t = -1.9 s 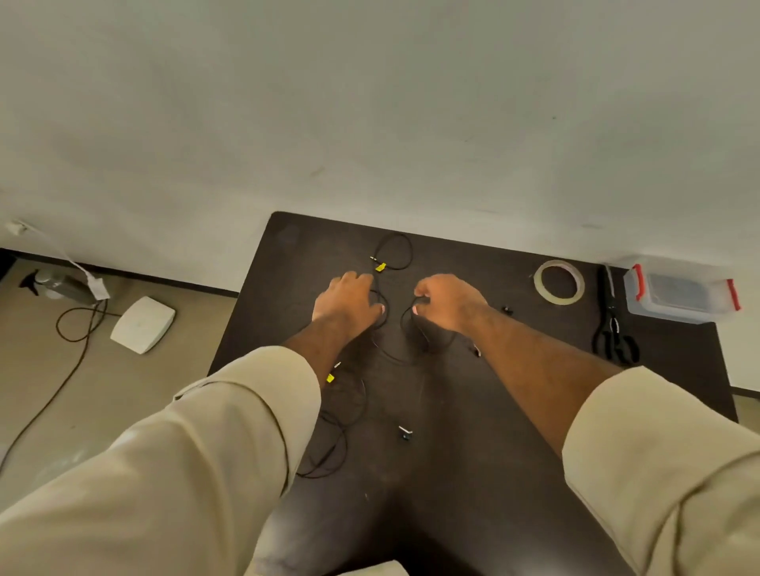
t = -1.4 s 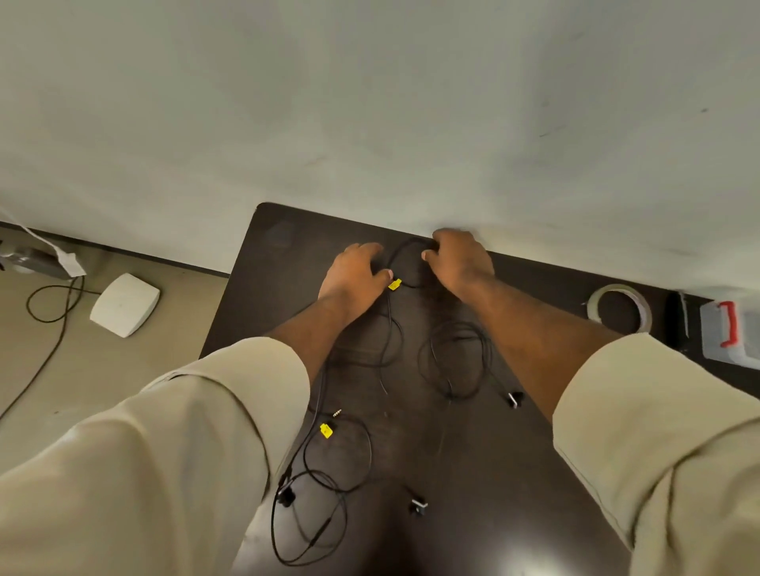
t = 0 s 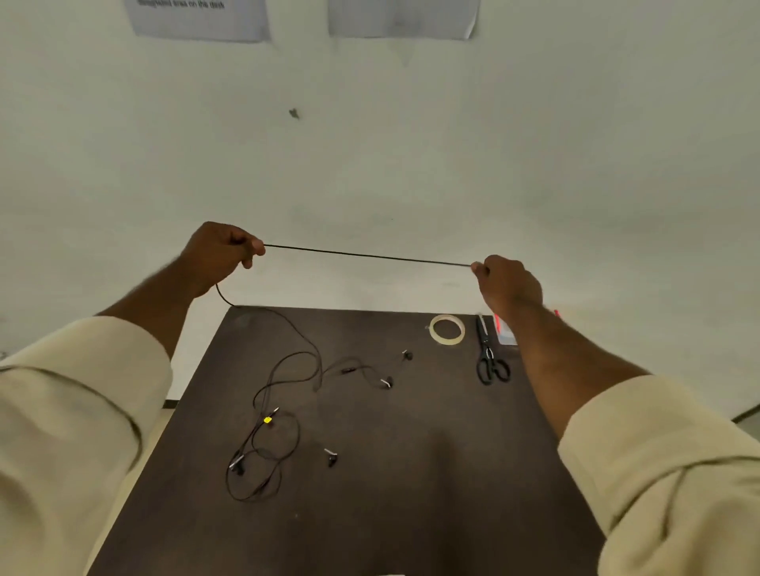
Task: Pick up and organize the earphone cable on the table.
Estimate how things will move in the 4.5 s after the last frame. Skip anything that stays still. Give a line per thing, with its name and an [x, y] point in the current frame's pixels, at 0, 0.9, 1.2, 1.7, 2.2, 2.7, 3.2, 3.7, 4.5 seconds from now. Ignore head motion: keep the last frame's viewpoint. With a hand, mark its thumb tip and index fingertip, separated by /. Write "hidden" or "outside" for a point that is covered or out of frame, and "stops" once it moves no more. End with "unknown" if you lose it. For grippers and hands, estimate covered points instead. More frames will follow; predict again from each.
black wired earphones with yellow tag: [309, 249] [315, 324] [341, 267] [337, 238] [345, 242] [358, 239] [343, 238] [354, 232] [396, 223]
left hand: [251, 246]/[261, 252] [343, 265]/[339, 272] [326, 263]/[317, 269] [300, 232]/[298, 233] [343, 239]/[332, 248] [301, 244]/[300, 249] [339, 233]/[334, 237] [291, 255]/[290, 255] [247, 266]/[245, 269]
right hand: [477, 260]/[486, 279] [350, 272]/[338, 272] [357, 277]/[357, 272] [434, 275]/[431, 273] [351, 243]/[346, 247] [407, 235]/[404, 234] [333, 235]/[329, 239] [373, 231]/[370, 232] [436, 218]/[431, 216]

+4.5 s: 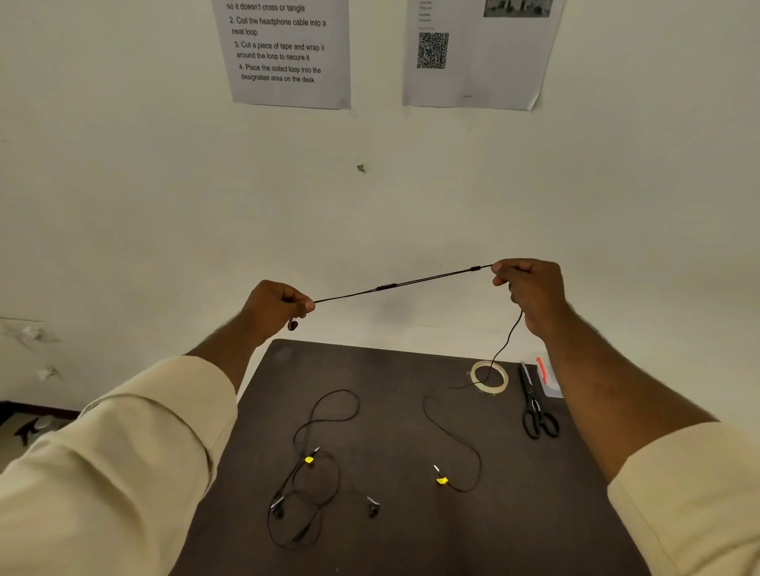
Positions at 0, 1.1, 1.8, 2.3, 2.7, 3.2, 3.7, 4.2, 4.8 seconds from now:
black wired earphones with yellow tag: [457, 272] [432, 323] [403, 333] [439, 368] [404, 311] [423, 349] [356, 339] [300, 335] [398, 365]
left hand: [310, 306]/[308, 308] [388, 329]/[385, 332] [312, 341]/[307, 343] [448, 317]/[448, 323] [385, 309]/[381, 315] [411, 314]/[411, 317] [358, 280]/[360, 276] [285, 259]/[288, 257] [431, 311]/[437, 309]
right hand: [497, 269]/[493, 268] [474, 326]/[474, 326] [502, 314]/[503, 318] [444, 320]/[450, 326] [478, 314]/[480, 317] [434, 308]/[433, 312] [420, 292]/[418, 295] [469, 306]/[467, 313] [449, 335]/[439, 349]

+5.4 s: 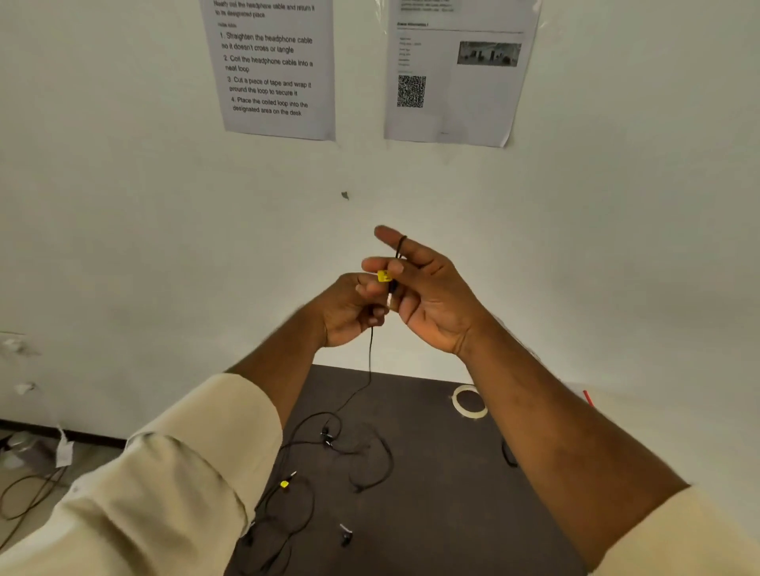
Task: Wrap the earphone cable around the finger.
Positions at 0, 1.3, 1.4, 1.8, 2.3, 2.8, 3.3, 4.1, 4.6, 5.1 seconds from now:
black wired earphones with yellow tag: [372, 344] [401, 316] [407, 316] [407, 317] [422, 280] [417, 328] [419, 333] [404, 335] [417, 314] [417, 322]
left hand: [393, 292]/[399, 291] [406, 277]/[408, 274] [409, 262]/[412, 261] [398, 242]/[400, 241] [405, 323]/[409, 331] [392, 303]/[392, 302] [418, 283]/[421, 283] [382, 328]/[385, 329] [404, 328]/[413, 329] [398, 360]/[396, 368]
right hand: [387, 265]/[373, 235] [397, 325]/[379, 315] [402, 320]/[382, 313] [399, 318]/[379, 316] [418, 262]/[407, 247] [407, 323]/[397, 315] [409, 315]/[389, 312] [399, 344]/[393, 346] [412, 294]/[388, 287] [402, 318]/[393, 312]

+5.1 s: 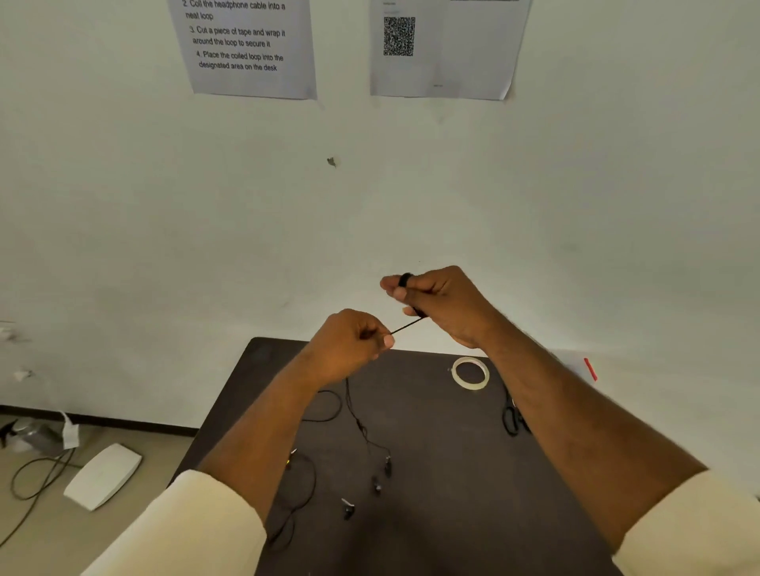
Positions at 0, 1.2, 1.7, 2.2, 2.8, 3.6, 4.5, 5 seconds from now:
black wired earphones with yellow tag: [411, 297] [426, 263] [396, 309] [405, 329] [410, 304] [404, 293] [406, 343] [404, 355]
left hand: [392, 337]/[391, 346] [411, 311]/[427, 314] [384, 332]/[385, 333] [393, 293]/[397, 287] [406, 251]/[411, 262] [395, 316]/[404, 309] [410, 322]/[403, 319] [403, 319]/[397, 327]
right hand: [395, 294]/[385, 287] [430, 236]/[408, 224] [388, 313]/[407, 332] [387, 316]/[375, 317] [402, 284]/[383, 288] [398, 293]/[389, 293] [393, 318]/[385, 332] [411, 300]/[400, 330]

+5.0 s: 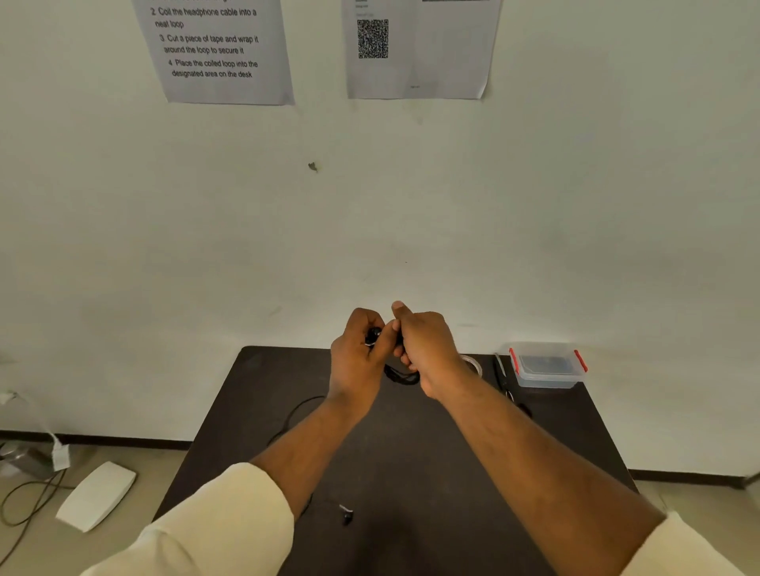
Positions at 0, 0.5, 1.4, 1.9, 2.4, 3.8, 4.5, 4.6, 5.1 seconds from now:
black wired earphones with yellow tag: [393, 359] [399, 344] [411, 353] [431, 363] [429, 347] [410, 347] [421, 343] [420, 346] [423, 350]
left hand: [391, 322]/[385, 331] [393, 312]/[394, 318] [406, 326]/[402, 333] [435, 336]/[427, 343] [425, 321]/[429, 318] [402, 320]/[401, 315] [408, 323]/[404, 319] [411, 328]/[406, 323] [420, 333]/[418, 329]
right hand: [398, 303]/[388, 333] [400, 329]/[392, 317] [418, 349]/[403, 335] [444, 351]/[436, 355] [443, 334]/[435, 322] [419, 340]/[403, 333] [415, 353]/[413, 319] [420, 350]/[411, 335] [420, 358]/[418, 351]

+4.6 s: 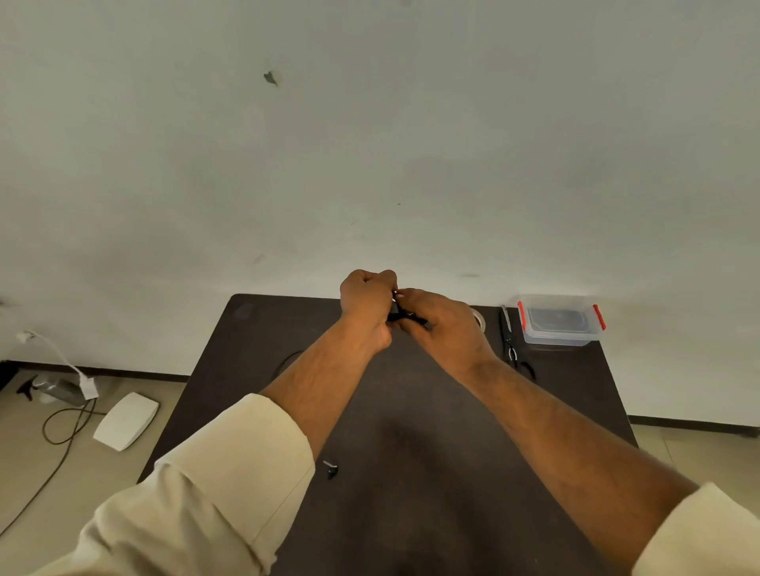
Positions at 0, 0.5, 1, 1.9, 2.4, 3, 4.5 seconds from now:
black wired earphones with yellow tag: [401, 312] [406, 315] [406, 317] [412, 302] [399, 321] [384, 330] [416, 313]
left hand: [393, 290]/[387, 284] [404, 295]/[402, 290] [403, 295]/[398, 291] [409, 307]/[427, 317] [409, 343]/[432, 319] [392, 297]/[421, 324] [427, 311]/[437, 313]
right hand: [400, 317]/[390, 300] [403, 323]/[401, 316] [408, 321]/[398, 311] [409, 313]/[410, 305] [401, 335]/[391, 332] [387, 334]/[385, 330] [424, 315]/[418, 320]

